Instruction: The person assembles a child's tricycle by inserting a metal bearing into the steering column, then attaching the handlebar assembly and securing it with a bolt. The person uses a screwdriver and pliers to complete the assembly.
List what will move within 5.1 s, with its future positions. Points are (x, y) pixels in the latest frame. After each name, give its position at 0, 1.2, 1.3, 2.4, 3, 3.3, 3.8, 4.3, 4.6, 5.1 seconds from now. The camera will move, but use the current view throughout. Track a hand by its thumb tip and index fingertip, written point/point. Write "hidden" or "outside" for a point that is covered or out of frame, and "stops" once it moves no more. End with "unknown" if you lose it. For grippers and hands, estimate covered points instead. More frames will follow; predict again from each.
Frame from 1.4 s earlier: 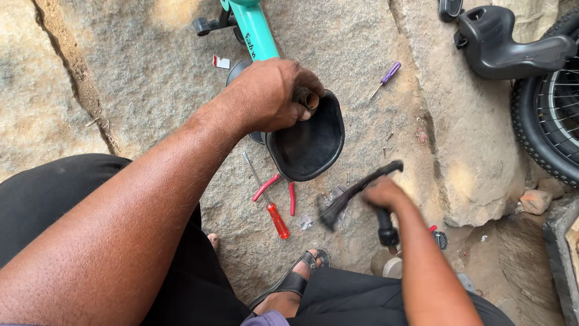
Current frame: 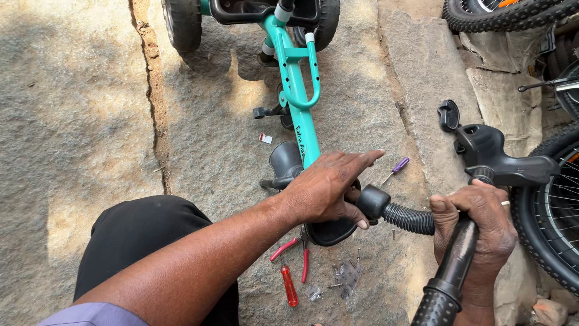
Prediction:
black handlebar with ribbed stem: (463, 225) (420, 182) (416, 182) (432, 179) (430, 221) (420, 228) (407, 216) (401, 200) (428, 224) (414, 219)
teal child's tricycle: (300, 113) (296, 112) (296, 114) (298, 115) (304, 112) (305, 113) (299, 114) (290, 112) (294, 111) (285, 113)
left hand: (362, 234)/(378, 153) (361, 220)/(352, 182) (357, 218)/(349, 182) (335, 203)/(343, 182) (334, 196)/(344, 175) (331, 195)/(347, 172) (350, 196)/(357, 175) (332, 184)/(339, 163) (336, 192)/(337, 169) (338, 193)/(342, 172)
right hand: (429, 192)/(443, 207) (385, 162)/(408, 169) (380, 161)/(402, 166) (396, 168)/(418, 143) (472, 202)/(435, 207) (391, 271)/(427, 215) (382, 234)/(373, 168) (381, 217)/(367, 170) (433, 231)/(381, 196) (405, 217)/(367, 174)

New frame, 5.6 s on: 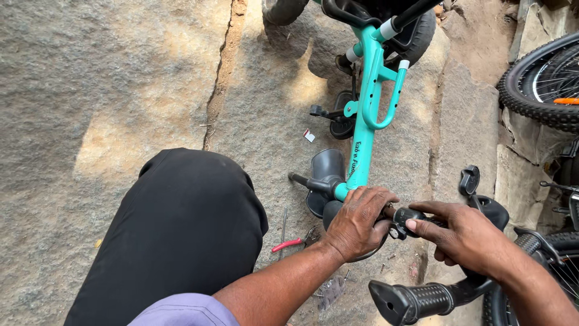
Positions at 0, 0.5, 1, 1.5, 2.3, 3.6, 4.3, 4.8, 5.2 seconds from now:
black handlebar with ribbed stem: (466, 283) (470, 291) (472, 299) (458, 300) (448, 289) (471, 301) (460, 277) (460, 268) (458, 265)
teal child's tricycle: (365, 129) (366, 132) (368, 135) (363, 138) (375, 133) (366, 146) (370, 149) stops
left hand: (387, 225)/(394, 199) (386, 231)/(393, 207) (383, 230)/(396, 211) (376, 230)/(393, 210) (391, 243)/(398, 197) (380, 246)/(391, 212) (391, 251)/(396, 209) (387, 250)/(400, 212) (387, 248)/(399, 214)
right hand: (399, 222)/(413, 209) (404, 226)/(415, 217) (410, 239)/(413, 218) (417, 252)/(420, 225) (413, 239)/(412, 214) (442, 270)/(442, 247) (418, 263)/(426, 238) (425, 257)/(431, 238) (424, 253)/(429, 239)

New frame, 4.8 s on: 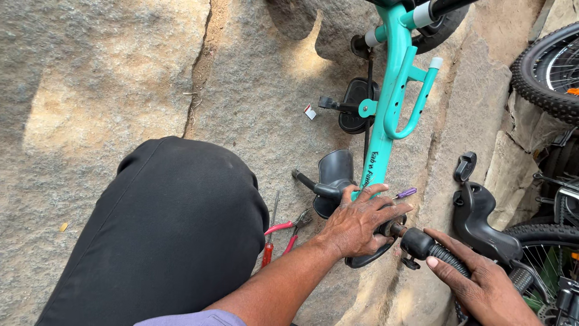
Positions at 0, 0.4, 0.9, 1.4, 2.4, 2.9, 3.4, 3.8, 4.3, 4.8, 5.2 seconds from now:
black handlebar with ribbed stem: (461, 272) (458, 267) (452, 282) (473, 299) (458, 274) (461, 273) (455, 312) (452, 314) (448, 309) (457, 301) (464, 292)
teal child's tricycle: (382, 138) (384, 137) (386, 136) (388, 137) (386, 137) (386, 136) (399, 147) (405, 147) (419, 146) (490, 212) (541, 247)
left hand: (386, 246)/(406, 209) (388, 244)/(404, 211) (386, 244)/(405, 213) (404, 257)/(418, 213) (397, 255)/(410, 221) (390, 243)/(405, 212) (391, 246)/(402, 212) (388, 246)/(398, 207) (385, 244)/(401, 206) (375, 230)/(400, 211) (380, 226)/(405, 210)
right hand: (427, 258)/(432, 236) (425, 253)/(429, 236) (462, 266)/(450, 250) (487, 264)/(472, 239) (422, 257)/(422, 232) (436, 261)/(431, 240) (428, 260)/(421, 235) (425, 256)/(419, 230) (419, 251)/(415, 228) (404, 242)/(404, 220) (419, 225)/(429, 221)

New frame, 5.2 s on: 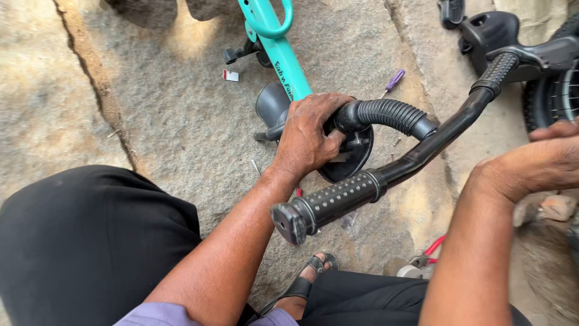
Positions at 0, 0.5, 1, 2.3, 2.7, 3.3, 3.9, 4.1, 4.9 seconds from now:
black handlebar with ribbed stem: (430, 140) (415, 138) stops
teal child's tricycle: (277, 47) outside outside outside outside outside outside outside (162, 30)
small metal bolt: hidden hidden hidden hidden hidden hidden (318, 159) (332, 151) hidden
left hand: (335, 132)/(345, 99) (305, 142)/(305, 95) (303, 204)/(307, 192) (323, 164)/(332, 160) (333, 162)/(325, 166) (314, 142)/(318, 149) (323, 137)/(315, 148) (307, 112)/(303, 104) (336, 150)/(341, 116)
right hand: (404, 98)/(420, 85) (344, 182)/(347, 177) (371, 146)/(377, 146) (308, 164)/(302, 160) (303, 159)/(296, 157) (323, 170)/(317, 166) (323, 164)/(321, 160) (336, 161)/(335, 156) (355, 150)/(358, 146)

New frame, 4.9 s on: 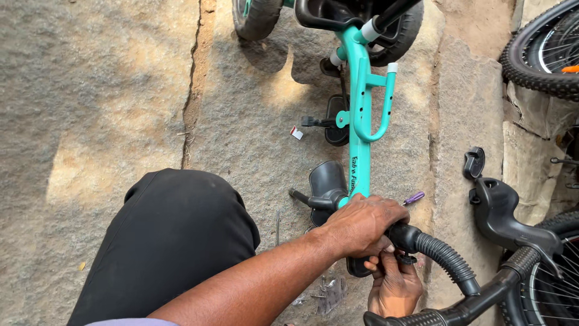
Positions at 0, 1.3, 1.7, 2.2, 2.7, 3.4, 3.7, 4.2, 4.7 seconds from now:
black handlebar with ribbed stem: (474, 297) (527, 254) outside outside outside outside outside outside outside
teal child's tricycle: (360, 143) (480, 152) (481, 151) (519, 159) (524, 160) (524, 152) (507, 161) (494, 161) (491, 165)
small metal bolt: hidden (448, 229) (498, 228) (468, 197) (484, 200) (493, 200) (513, 264) hidden hidden
left hand: (385, 250)/(400, 224) (404, 208)/(421, 166) (511, 172)/(508, 121) (486, 178)/(485, 127) (484, 179)/(482, 125) (496, 177)/(491, 122) (514, 171)/(507, 122) (546, 167)/(530, 115) (531, 167)/(514, 115)
right hand: (387, 249)/(389, 246) (448, 246)/(454, 236) (500, 246)/(501, 237) (463, 219)/(464, 204) (470, 217)/(479, 206) (482, 216)/(489, 207) (511, 274)/(517, 262) (366, 228)/(354, 225) (397, 233)/(387, 224)

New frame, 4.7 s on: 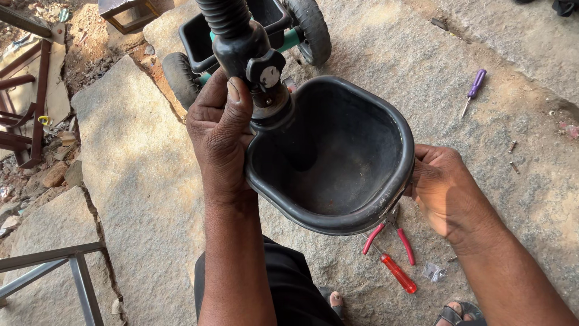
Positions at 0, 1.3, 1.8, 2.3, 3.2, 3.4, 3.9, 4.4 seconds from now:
black handlebar with ribbed stem: (233, 29) (155, 88) (184, 42) outside outside stops
teal child's tricycle: (262, 95) (234, 119) (231, 121) (232, 97) (206, 102) (215, 101) (218, 105) (209, 98)
left hand: (243, 86)/(245, 57) (241, 113)/(225, 44) (252, 110)/(219, 35) (229, 60)/outside (198, 48)/outside (204, 51)/outside (211, 53)/outside (233, 64)/outside
right hand: (394, 158)/(386, 158) (193, 29)/(239, 40) outside/(264, 0) outside outside/(429, 14) (399, 39)/(388, 46) (335, 46)/(338, 30) (368, 63)/(381, 53)

